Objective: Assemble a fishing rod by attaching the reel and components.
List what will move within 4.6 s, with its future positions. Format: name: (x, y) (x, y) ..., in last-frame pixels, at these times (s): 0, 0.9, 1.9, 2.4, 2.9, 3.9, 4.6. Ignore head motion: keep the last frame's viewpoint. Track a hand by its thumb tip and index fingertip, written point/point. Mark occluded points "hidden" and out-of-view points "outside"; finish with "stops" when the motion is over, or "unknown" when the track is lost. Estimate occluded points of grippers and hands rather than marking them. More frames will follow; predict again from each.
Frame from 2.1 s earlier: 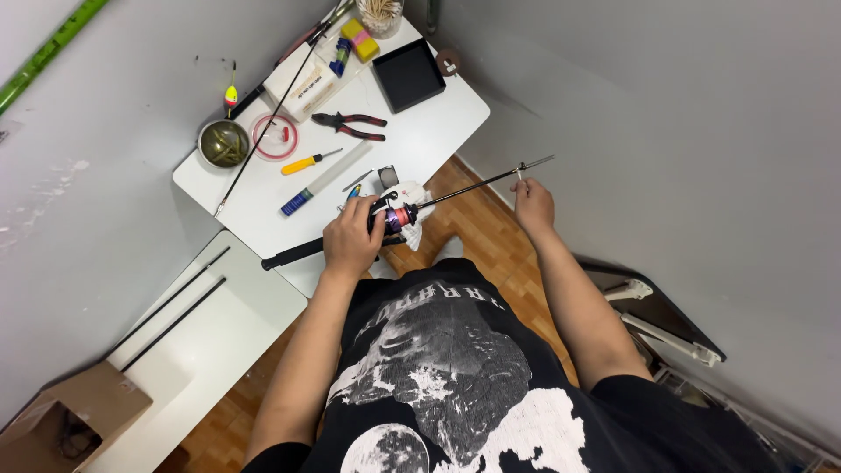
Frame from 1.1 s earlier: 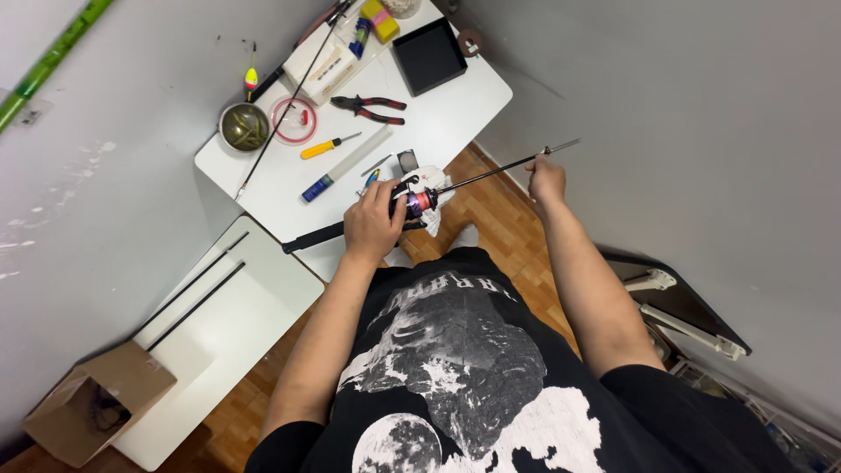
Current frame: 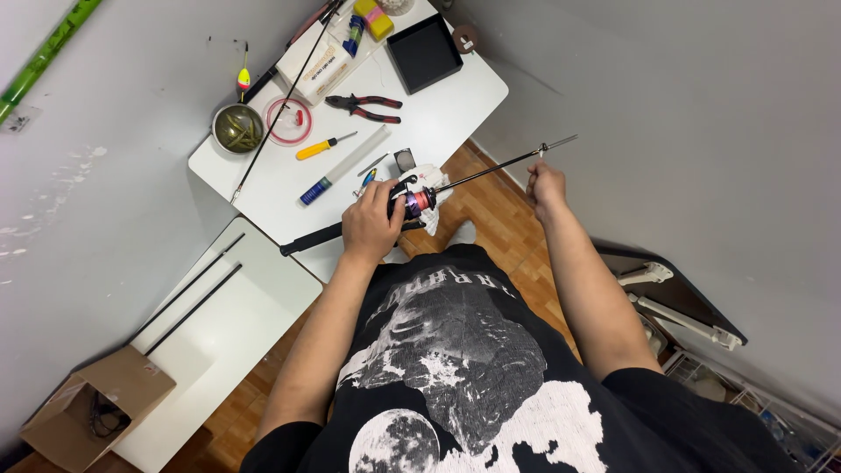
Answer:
cotton swab: (541, 158) (553, 154) (480, 189) (452, 204) (450, 202) (473, 180) (540, 161)
right hand: (540, 158)/(531, 170) (549, 157)/(545, 173) (481, 193)/(482, 204) (452, 205)/(458, 216) (452, 206)/(455, 213) (473, 189)/(472, 199) (537, 167)/(531, 179)

